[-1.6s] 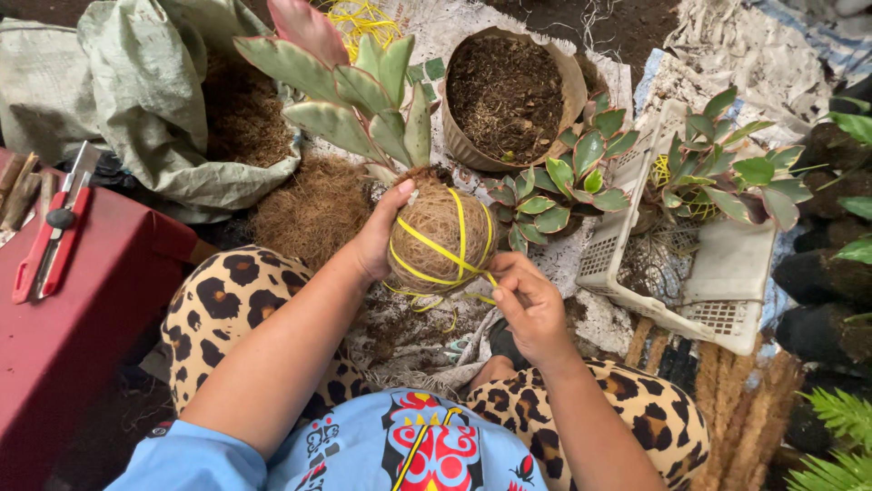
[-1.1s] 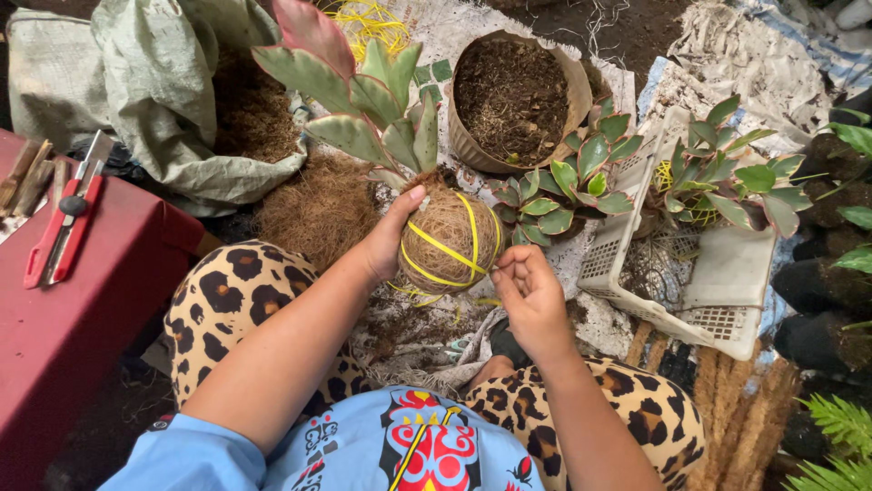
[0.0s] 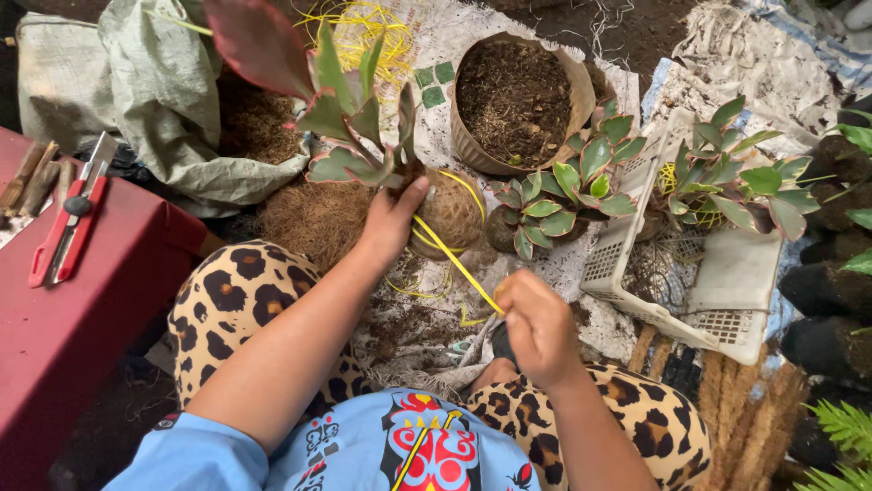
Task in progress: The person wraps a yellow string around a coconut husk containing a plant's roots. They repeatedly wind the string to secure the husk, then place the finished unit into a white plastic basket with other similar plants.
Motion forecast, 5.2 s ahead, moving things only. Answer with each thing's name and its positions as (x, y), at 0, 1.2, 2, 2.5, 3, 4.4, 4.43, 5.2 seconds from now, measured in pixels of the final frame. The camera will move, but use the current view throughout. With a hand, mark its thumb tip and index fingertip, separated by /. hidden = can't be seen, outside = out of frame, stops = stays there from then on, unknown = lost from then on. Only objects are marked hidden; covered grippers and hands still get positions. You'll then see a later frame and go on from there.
coconut husk ball with pale green and pink leaves: (431, 198) (426, 220) (426, 221) (456, 260) (468, 276) (436, 212) (433, 213) (407, 203)
yellow plastic string: (456, 263) (431, 249) (433, 254) (475, 285) (520, 262) (487, 232) (484, 232) (475, 229)
left hand: (422, 182)/(424, 176) (403, 181)/(467, 197) (389, 183)/(467, 177) (439, 235)/(502, 215) (458, 264)/(499, 226) (401, 188)/(450, 190) (399, 186)/(452, 191) (374, 174)/(428, 174)
right hand: (505, 310)/(506, 314) (483, 279)/(493, 271) (477, 262)/(473, 241) (500, 243)/(493, 243) (560, 227)/(552, 228) (451, 295)/(457, 290) (458, 290)/(464, 282) (554, 325)/(552, 338)

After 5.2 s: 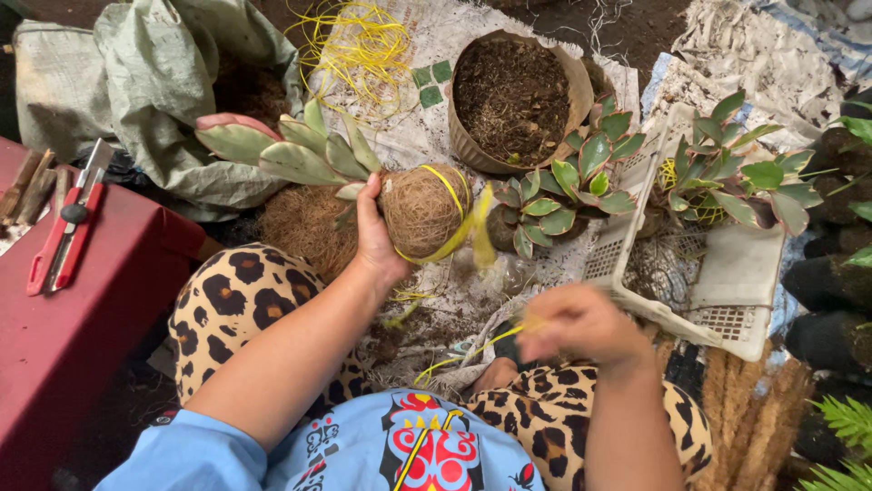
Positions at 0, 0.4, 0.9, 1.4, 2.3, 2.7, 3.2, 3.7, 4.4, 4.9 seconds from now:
coconut husk ball with pale green and pink leaves: (406, 203) (407, 196) (424, 209) (433, 234) (385, 175) (415, 199) (450, 240) (439, 223) (443, 223) (409, 192)
yellow plastic string: (474, 229) (461, 218) (473, 189) (467, 255) (422, 193) (455, 198) (470, 254) (583, 223) (523, 253) (510, 273)
left hand: (372, 175)/(427, 174) (365, 171)/(424, 167) (383, 190)/(437, 184) (399, 188)/(473, 198) (334, 157)/(404, 143) (367, 168)/(438, 166) (424, 190)/(500, 204) (420, 187)/(466, 201) (424, 191)/(464, 199) (369, 163)/(427, 166)
right hand: (554, 325)/(553, 337) (447, 341)/(447, 330) (442, 285)/(455, 270) (538, 231)/(528, 232) (449, 367)/(455, 361) (474, 280)/(482, 255) (539, 229)/(521, 231) (658, 267)/(629, 294) (517, 256)/(517, 256) (496, 273)/(506, 266)

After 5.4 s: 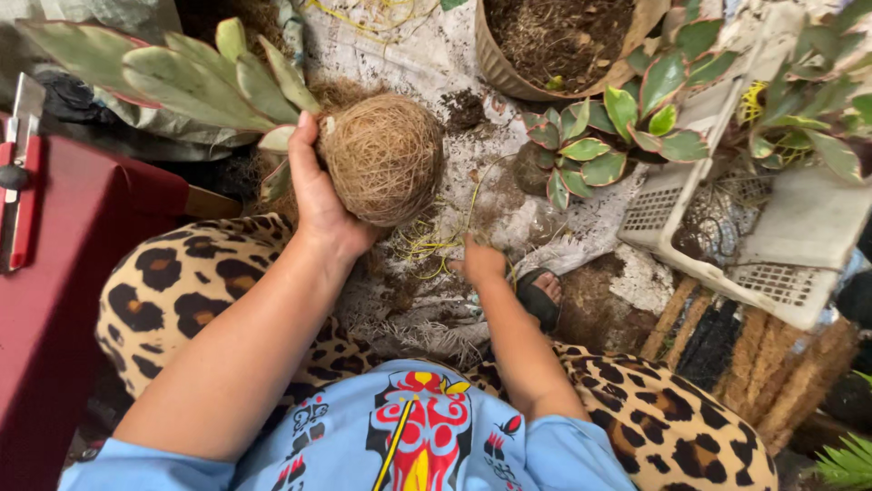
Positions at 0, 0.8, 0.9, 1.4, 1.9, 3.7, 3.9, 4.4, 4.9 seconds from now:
coconut husk ball with pale green and pink leaves: (357, 147) (340, 178) (338, 176) (371, 193) (407, 206) (412, 256) (415, 252) (432, 234) (480, 261)
yellow plastic string: (443, 245) (469, 217) (467, 201) (434, 106) outside outside outside hidden hidden
left hand: (302, 115)/(378, 106) (277, 136)/(345, 120) (277, 137)/(344, 120) (303, 163)/(362, 146) (346, 180)/(403, 164) (361, 220)/(411, 202) (363, 217)/(413, 199) (395, 207)/(414, 193) (489, 284)/(473, 246)
right hand: (452, 264)/(467, 234) (456, 211)/(460, 212) (458, 189)/(461, 192) unknown

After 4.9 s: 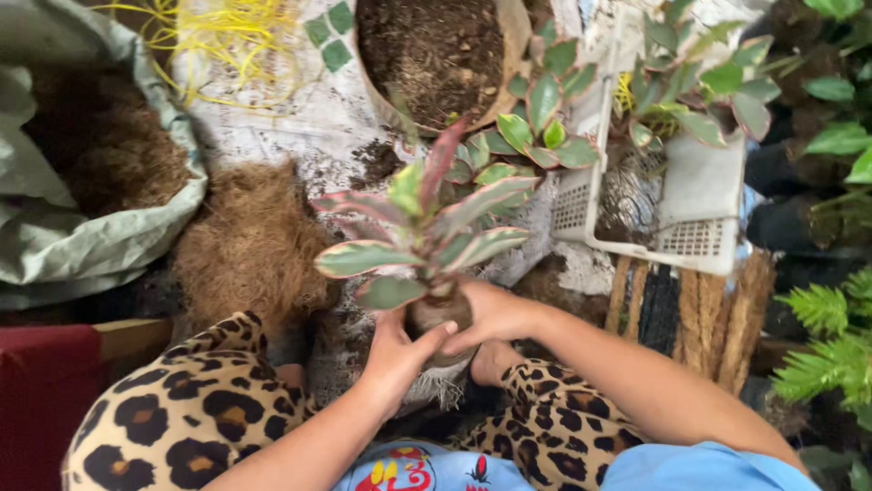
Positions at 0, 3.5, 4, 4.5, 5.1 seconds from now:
coconut husk ball with pale green and pink leaves: (436, 297) (643, 190) stops
coconut husk ball with long variegated leaves: hidden (717, 163) (481, 213) (451, 241) (469, 225)
yellow plastic string: hidden (696, 160) (465, 228) (459, 253) (479, 233)
right hand: (444, 353)/(423, 285) (718, 187)/(718, 149) (504, 227)/(485, 181) (530, 217)/(500, 216) (558, 293)/(566, 273)

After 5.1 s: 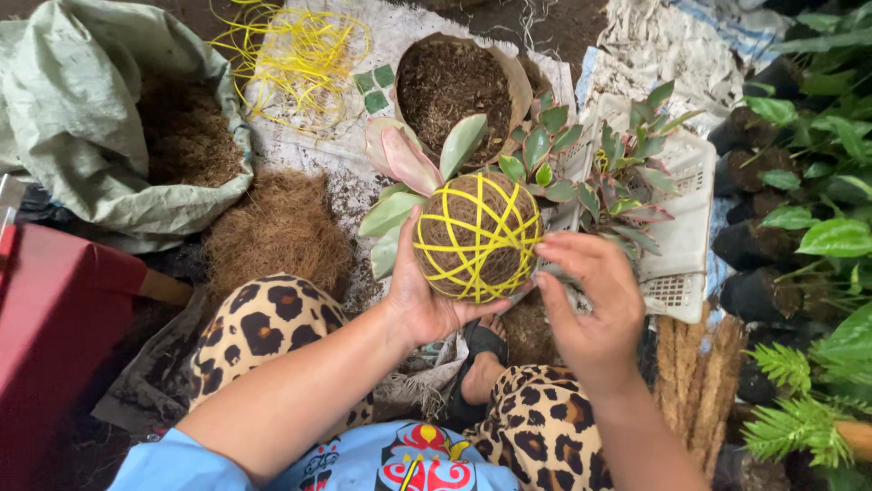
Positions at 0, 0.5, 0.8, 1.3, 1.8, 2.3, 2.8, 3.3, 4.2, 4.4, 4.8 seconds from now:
coconut husk ball with long variegated leaves: (470, 232) (465, 245) (466, 240) (461, 235) (457, 240) (467, 224) (462, 124) (468, 190) (451, 216) (444, 225) (420, 195)
yellow plastic string: (478, 240) (473, 253) (474, 244) (472, 238) (468, 245) (478, 233) (473, 130) (482, 203) (464, 228) (460, 238) (435, 211)
left hand: (407, 209)/(491, 228) (406, 220)/(477, 234) (405, 217)/(475, 229) (412, 217)/(467, 229) (415, 215)/(463, 232) (427, 218)/(447, 220) (403, 117)/(467, 125) (426, 153)/(474, 160) (412, 180)/(453, 188) (423, 196)/(439, 196) (394, 184)/(398, 176)
right hand: (538, 274)/(544, 251) (524, 259)/(529, 259) (520, 247)/(531, 242) (522, 234)/(524, 230) (524, 244)/(525, 237) (486, 297)/(478, 304) (446, 358)/(450, 359) (531, 235)/(527, 205) (558, 214)/(544, 240) (526, 221)/(522, 245) (449, 332)/(460, 330)

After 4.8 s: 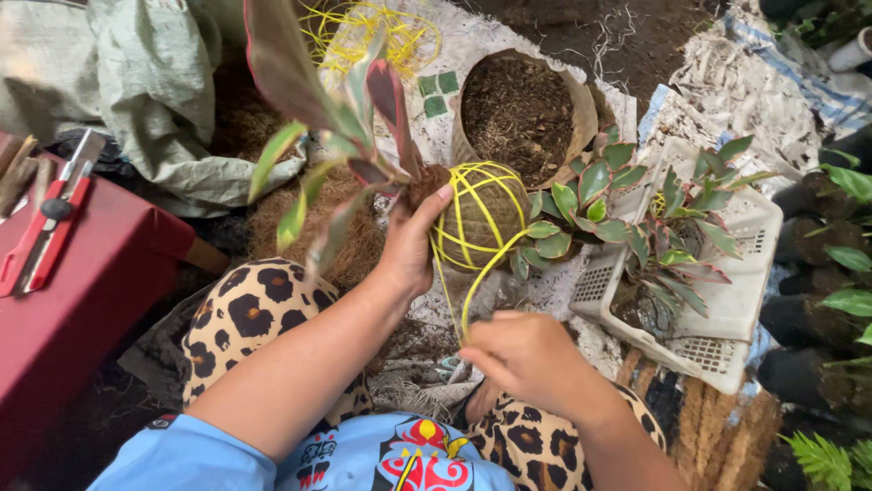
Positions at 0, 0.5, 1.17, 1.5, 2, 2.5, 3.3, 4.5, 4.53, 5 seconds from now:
coconut husk ball with long variegated leaves: (466, 207) (463, 224) (437, 203) (431, 198) (454, 222) (470, 216) (461, 226) stops
yellow plastic string: (480, 226) (475, 241) (467, 225) (443, 227) (469, 241) (480, 236) (475, 243) stops
left hand: (443, 192)/(447, 184) (426, 189)/(475, 195) (395, 171)/(447, 171) (388, 166)/(428, 162) (413, 188)/(448, 194) (435, 200)/(439, 191) (419, 178)/(448, 168) (424, 185)/(452, 179) (421, 184)/(444, 172) (419, 186)/(452, 194)
right hand: (473, 352)/(484, 351) (506, 335)/(505, 325) (695, 269)/(687, 269) (474, 414)/(483, 399) (501, 283)/(518, 267) (482, 299)/(488, 306) (527, 287)/(541, 259) (523, 298)/(533, 292) (520, 302)/(528, 293) (506, 282)/(516, 271)

